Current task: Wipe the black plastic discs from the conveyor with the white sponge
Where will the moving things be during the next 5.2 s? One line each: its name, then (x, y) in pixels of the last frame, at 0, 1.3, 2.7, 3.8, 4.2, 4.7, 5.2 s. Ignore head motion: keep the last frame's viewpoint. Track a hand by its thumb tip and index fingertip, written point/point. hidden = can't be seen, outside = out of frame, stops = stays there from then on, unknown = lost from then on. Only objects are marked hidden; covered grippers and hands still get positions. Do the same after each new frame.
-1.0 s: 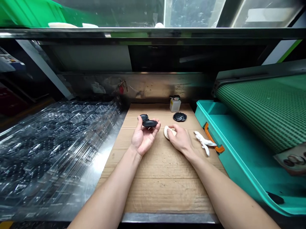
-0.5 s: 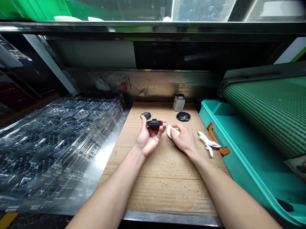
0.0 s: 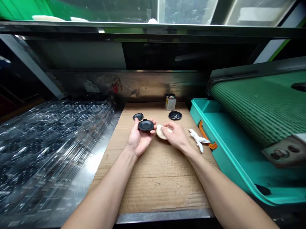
white half-round sponge: (161, 132) (168, 141) stops
white cloth glove: (198, 139) (168, 93) (142, 132) (141, 131) (161, 126) (144, 133) (144, 131)
left hand: (138, 118)/(151, 119) (143, 121)/(146, 117) (141, 124)/(147, 118) (140, 124)/(145, 118) (141, 124)/(147, 118) (142, 125)/(149, 120) (143, 125)/(149, 120)
right hand: (162, 128)/(162, 128) (172, 95)/(170, 95) (147, 136)/(144, 132) (149, 133)/(145, 131) (159, 124)/(156, 121) (148, 135)/(145, 136) (148, 134)/(145, 136)

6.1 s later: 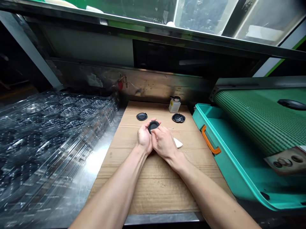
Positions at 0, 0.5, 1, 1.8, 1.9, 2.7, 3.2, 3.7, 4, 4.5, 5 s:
black plastic disc: (153, 127) (145, 123) (149, 125) (153, 130) (154, 125) (154, 128) (153, 128) (153, 129) (153, 131) (158, 129) (158, 130)
white half-round sponge: (177, 143) (177, 143) (177, 143) (159, 126) (155, 127) (160, 122) (166, 122) (175, 123) (172, 122) (169, 128) (167, 129)
white cloth glove: (153, 132) (157, 137) (174, 139) (199, 143) stops
left hand: (148, 122)/(153, 118) (139, 120)/(144, 115) (143, 122)/(149, 117) (154, 122)/(161, 119) (152, 121)/(159, 119) (152, 122)/(158, 121) (150, 122)/(156, 120) (150, 126)/(154, 122) (151, 126)/(156, 124) (170, 133)/(157, 111) (170, 133)/(156, 110)
right hand: (154, 135)/(151, 136) (157, 135)/(153, 136) (181, 126)/(182, 129) (155, 133)/(157, 123) (156, 132)/(155, 123) (158, 129)/(157, 128) (166, 125)/(167, 121) (175, 124)/(176, 120) (170, 124)/(171, 119) (166, 129)/(165, 126) (165, 130)/(165, 127)

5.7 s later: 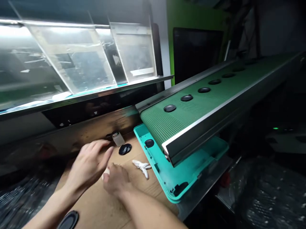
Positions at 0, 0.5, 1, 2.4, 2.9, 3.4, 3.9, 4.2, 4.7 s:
black plastic disc: (170, 108) (168, 107) (79, 189) hidden (84, 196) (85, 192) (78, 193) (80, 192) (82, 192)
white half-round sponge: (106, 172) (107, 175) (108, 177) hidden (78, 192) (86, 180) (107, 179) (106, 177) (79, 198)
left hand: (114, 152)/(112, 146) (172, 107)/(168, 102) (77, 186)/(81, 177) unknown

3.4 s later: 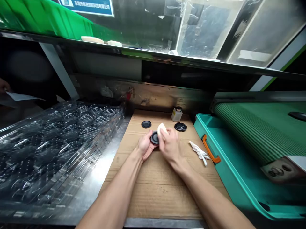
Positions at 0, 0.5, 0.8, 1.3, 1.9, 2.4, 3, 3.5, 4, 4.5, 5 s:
black plastic disc: (155, 138) (151, 135) (151, 136) (154, 137) (160, 139) (156, 138) (156, 139) (147, 133) (148, 134) (157, 138) (167, 139)
white half-round sponge: (162, 130) (167, 139) (170, 137) (155, 140) (164, 132) (163, 133) (159, 132) (168, 135) (161, 144) (170, 133) (171, 139)
left hand: (153, 131)/(160, 133) (147, 128)/(156, 128) (145, 129)/(156, 129) (154, 130)/(162, 130) (156, 130)/(165, 130) (153, 129)/(162, 130) (154, 130)/(164, 130) (144, 127)/(152, 125) (144, 127)/(155, 127) (152, 126)/(161, 134) (175, 146)/(163, 124)
right hand: (161, 138)/(159, 132) (167, 143)/(169, 133) (167, 140)/(171, 132) (158, 140)/(159, 131) (162, 137)/(161, 132) (161, 137)/(162, 131) (158, 136)/(163, 127) (169, 133)/(169, 130) (164, 141)/(163, 141) (170, 134)/(170, 130) (169, 137)/(169, 135)

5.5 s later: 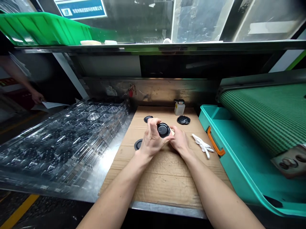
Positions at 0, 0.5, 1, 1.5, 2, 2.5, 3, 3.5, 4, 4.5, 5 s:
black plastic disc: (163, 130) (163, 132) (149, 118) (150, 117) (149, 118) stops
black plastic disc: outside outside outside outside outside (298, 83) (152, 129) (153, 129) (155, 129) (152, 130) (152, 130)
white half-round sponge: (172, 132) (171, 132) (167, 131) (166, 129) (167, 127) (167, 125) (168, 122) (156, 125) (161, 122) (155, 126) (160, 126)
left hand: (172, 137)/(161, 121) (173, 137)/(161, 120) (148, 109)/(144, 114) (156, 119)/(147, 116) (276, 83)/(257, 87) outside/(294, 77) (148, 121)/(154, 118) (152, 123)/(160, 118) (150, 123)/(158, 120) (149, 123)/(156, 120) (148, 122)/(156, 119)
right hand: (169, 130)/(169, 128) (169, 130)/(169, 128) (169, 129)/(169, 128) (169, 128)/(169, 128) (170, 129)/(170, 129) (171, 130)/(170, 127) (164, 125)/(166, 118) (155, 129)/(153, 122) (156, 130)/(156, 124) (152, 133)/(152, 126) (157, 129)/(160, 120)

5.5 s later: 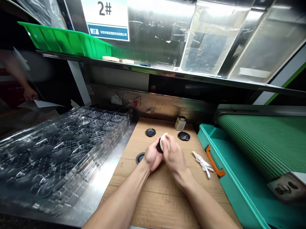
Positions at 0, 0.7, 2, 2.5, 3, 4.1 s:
black plastic disc: (160, 146) (159, 144) (161, 144) (157, 142) (161, 136) (164, 144)
white half-round sponge: (164, 141) (161, 151) (167, 141) (170, 144) (167, 147) (160, 147)
left hand: (160, 137)/(167, 134) (159, 137)/(164, 135) (158, 137)/(164, 135) (151, 136)/(159, 134) (165, 139)/(158, 129) (158, 137)/(165, 136)
right hand: (165, 142)/(165, 136) (163, 149)/(160, 145) (166, 143)/(166, 137) (172, 143)/(172, 138) (169, 146)/(169, 142) (166, 144)/(166, 137)

